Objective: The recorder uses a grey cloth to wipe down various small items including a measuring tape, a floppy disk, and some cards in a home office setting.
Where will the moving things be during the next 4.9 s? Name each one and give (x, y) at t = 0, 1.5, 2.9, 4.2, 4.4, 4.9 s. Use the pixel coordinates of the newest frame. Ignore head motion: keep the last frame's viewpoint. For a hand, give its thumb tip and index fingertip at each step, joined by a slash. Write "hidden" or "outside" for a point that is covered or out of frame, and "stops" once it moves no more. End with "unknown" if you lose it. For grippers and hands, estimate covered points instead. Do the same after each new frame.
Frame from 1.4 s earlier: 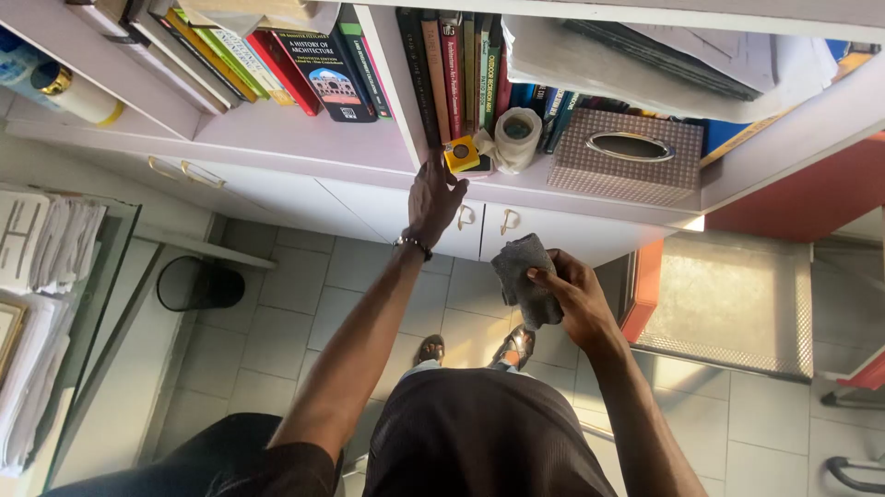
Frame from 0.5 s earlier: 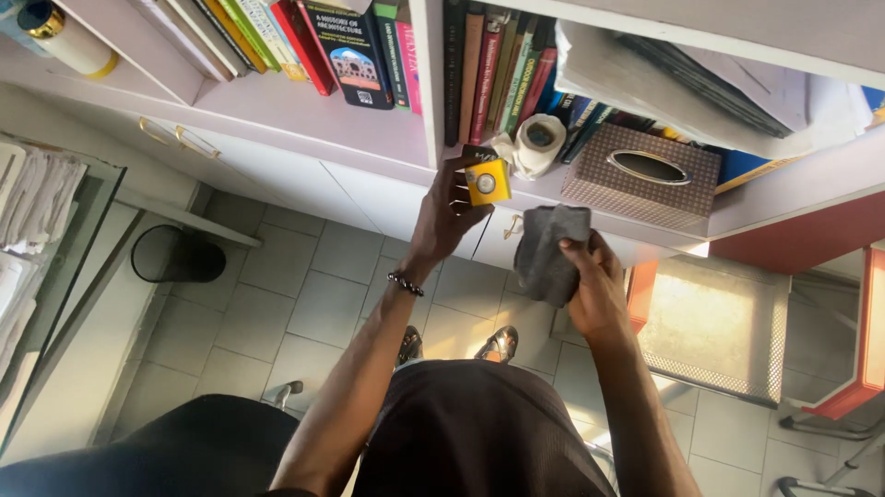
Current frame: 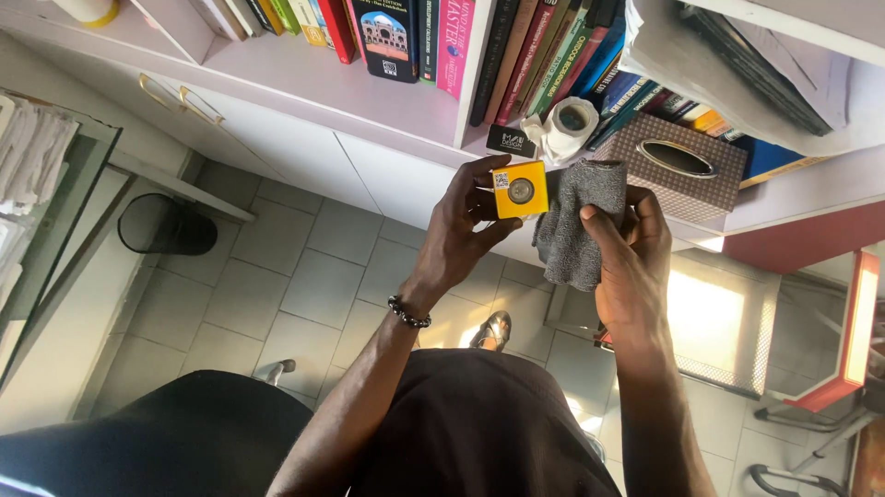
grey cloth: (578, 221) (511, 208) (494, 244) (479, 241) (478, 249) (495, 227)
small yellow square box: (520, 191) (479, 219) (482, 199) (469, 198) (471, 205) (473, 229)
left hand: (519, 221)/(504, 157) (475, 231)/(484, 185) (453, 218)/(474, 180) (448, 223)/(458, 180) (446, 211)/(464, 185) (461, 220)/(478, 199)
right hand: (586, 212)/(603, 193) (503, 211)/(502, 184) (477, 249)/(473, 228) (459, 251)/(460, 221) (463, 263)/(461, 236) (480, 227)/(485, 200)

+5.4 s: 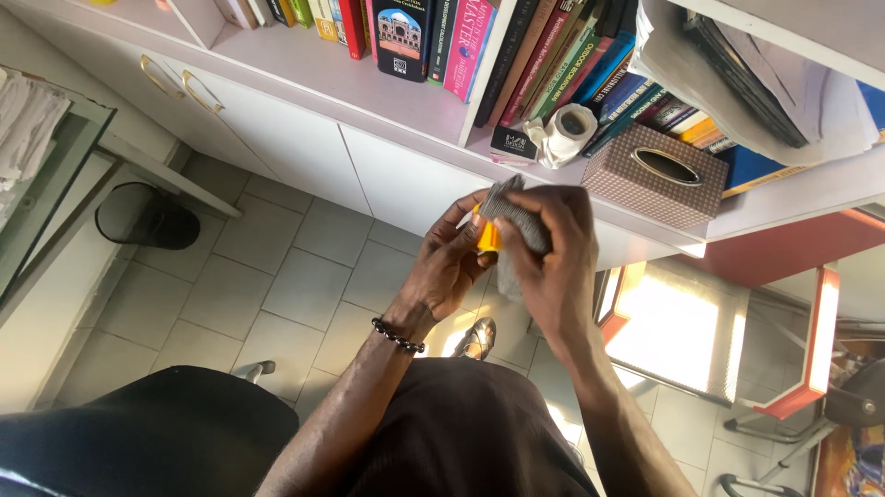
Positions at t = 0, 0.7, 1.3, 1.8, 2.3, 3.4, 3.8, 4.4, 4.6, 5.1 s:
grey cloth: (514, 226) (519, 264) (518, 248) (507, 258) (512, 263) (515, 273) (515, 261) (527, 256) (522, 263) (522, 245)
small yellow square box: (488, 232) (478, 224) (483, 239) (480, 226) (485, 222) (483, 232) (484, 237) (488, 255) (483, 255) (482, 263)
left hand: (477, 219)/(493, 196) (470, 217)/(489, 203) (477, 228)/(498, 218) (467, 223)/(488, 207) (470, 232)/(487, 210) (464, 231)/(485, 216) (473, 239)/(495, 219) (472, 236)/(502, 231) (486, 258)/(506, 235) (475, 275)/(498, 235)
right hand: (500, 224)/(510, 201) (498, 260)/(507, 233) (499, 247)/(511, 228) (491, 253)/(502, 236) (492, 265)/(499, 238) (493, 279)/(496, 249) (494, 263)/(499, 243) (512, 240)/(519, 220) (506, 245)/(508, 230) (504, 238)/(515, 219)

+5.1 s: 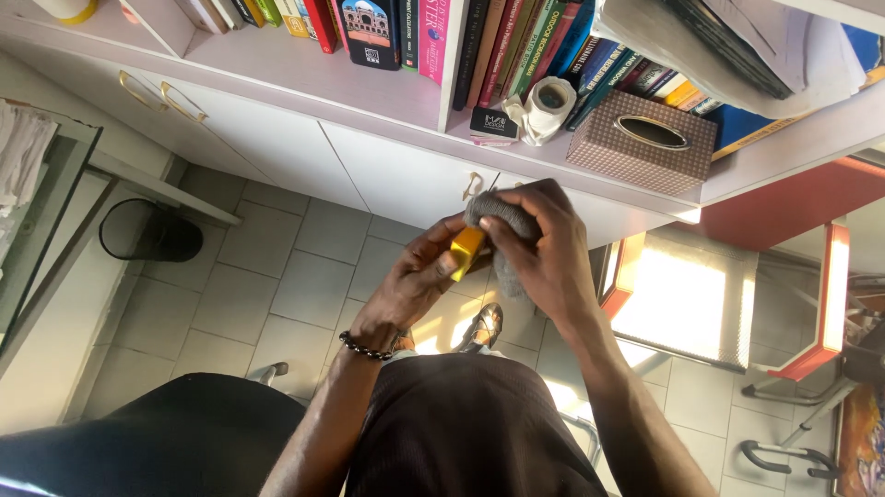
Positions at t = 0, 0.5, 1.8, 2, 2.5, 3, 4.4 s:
grey cloth: (503, 229) (483, 246) (477, 235) (501, 213) (480, 219) (511, 249) (623, 286)
small yellow square box: (466, 250) (454, 226) (463, 210) (463, 214) (457, 235) (477, 220) (653, 205)
left hand: (458, 263)/(481, 220) (427, 215)/(469, 196) (437, 212)/(471, 200) (425, 207)/(465, 189) (435, 211)/(476, 203) (458, 213)/(481, 197) (649, 242)/(660, 174)
right hand: (484, 224)/(494, 203) (466, 258)/(472, 234) (461, 243)/(467, 217) (487, 211)/(495, 186) (466, 224)/(471, 197) (498, 249)/(512, 227) (626, 252)/(632, 233)

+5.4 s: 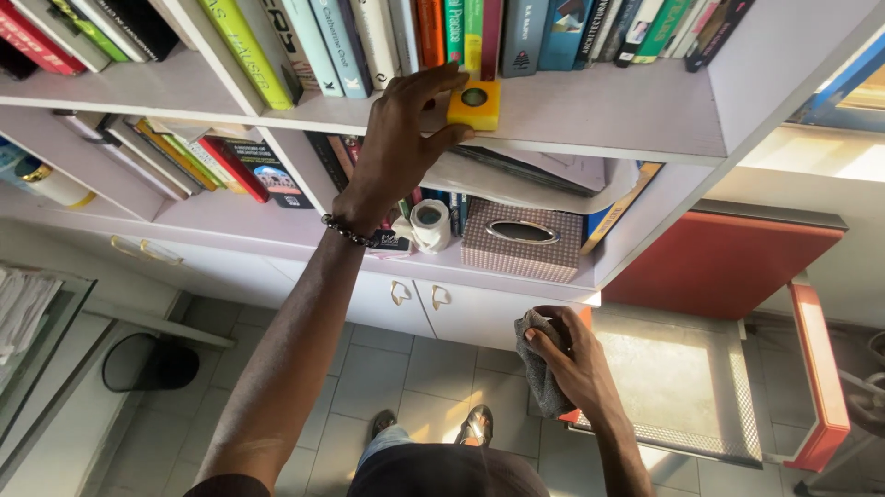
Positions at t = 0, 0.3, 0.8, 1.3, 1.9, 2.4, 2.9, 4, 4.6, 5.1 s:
grey cloth: (543, 362) (531, 357) (456, 355) (442, 372) (437, 370) (436, 369) (435, 366) (423, 297) (389, 291) (392, 288)
black business card with white logo: (391, 242) (391, 242) (391, 242) (394, 246) (394, 247) (391, 243) (392, 240) (389, 258) (370, 257) (361, 250)
left hand: (471, 137)/(464, 81) (403, 143)/(398, 116) (389, 259)/(388, 231) (396, 263)/(395, 238) (402, 266)/(395, 237) (398, 261)/(391, 235) (402, 254)/(389, 226) (386, 270)/(395, 255) (359, 281)/(394, 265) (335, 268)/(390, 254)
right hand: (529, 332)/(539, 315) (524, 326)/(532, 311) (440, 332)/(454, 313) (429, 349)/(444, 333) (422, 346)/(438, 329) (424, 345)/(439, 329) (421, 343)/(436, 330) (412, 276)/(428, 263) (387, 296)/(381, 271) (390, 294)/(383, 274)

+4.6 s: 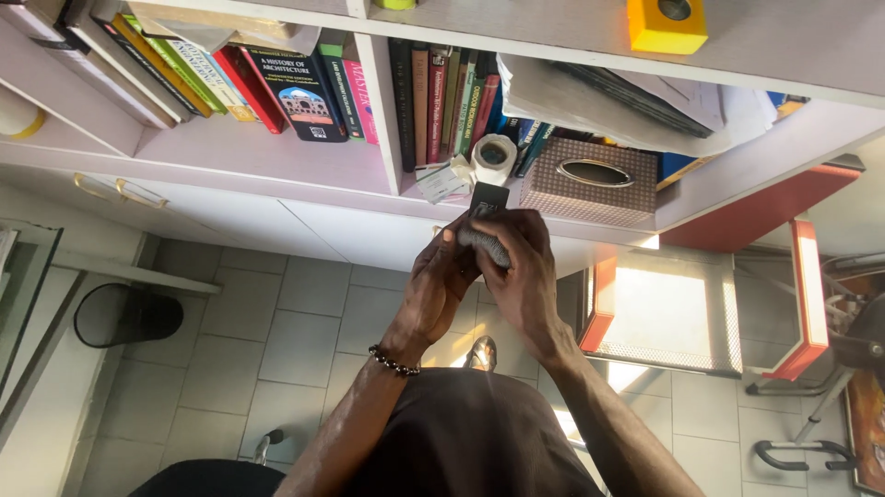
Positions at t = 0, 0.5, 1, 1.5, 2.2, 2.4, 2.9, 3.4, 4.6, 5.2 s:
grey cloth: (484, 244) (487, 241) (469, 260) (494, 222) (488, 225) (512, 207) (529, 235) (499, 217) (479, 215) (471, 262)
black business card with white logo: (485, 207) (489, 198) (473, 215) (489, 202) (482, 250) (493, 240) (492, 231) (490, 258) (473, 233) (451, 211)
left hand: (445, 234)/(477, 215) (427, 220)/(479, 202) (443, 219)/(473, 220) (458, 228)/(477, 194) (476, 247)/(488, 213) (479, 256)/(494, 209) (471, 253)/(469, 193) (475, 230)/(487, 203) (449, 224)/(475, 206) (427, 211)/(453, 192)
right hand: (478, 250)/(478, 222) (482, 247)/(479, 226) (459, 268)/(458, 239) (484, 221)/(485, 196) (469, 229)/(480, 202) (498, 199)/(512, 185) (520, 207)/(525, 198) (491, 226)/(498, 203) (483, 223)/(473, 193) (468, 271)/(457, 243)

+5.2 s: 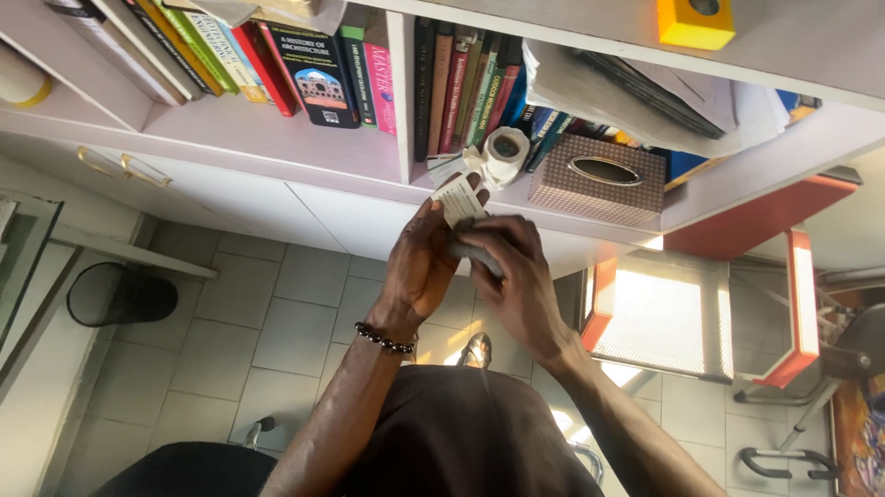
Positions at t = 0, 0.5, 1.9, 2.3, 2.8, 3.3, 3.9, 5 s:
grey cloth: (477, 254) (480, 260) (802, 143) (741, 125) (738, 139) (663, 262) (563, 296) (554, 301)
black business card with white logo: (459, 203) (453, 233) (769, 68) (750, 40) (747, 38) (746, 52) stops
left hand: (435, 202)/(461, 184) (437, 234)/(464, 217) (609, 204)/(626, 200) (692, 170)/(746, 104) (701, 157)/(732, 77) (454, 220)/(446, 196) (439, 202)/(431, 171) (440, 199)/(432, 166)
right hand: (473, 263)/(464, 235) (477, 273)/(471, 247) (801, 115)/(826, 90) (726, 110)/(792, 53) (729, 126)/(767, 70) (647, 234)/(663, 204) (552, 285)/(562, 263) (540, 278)/(543, 263)

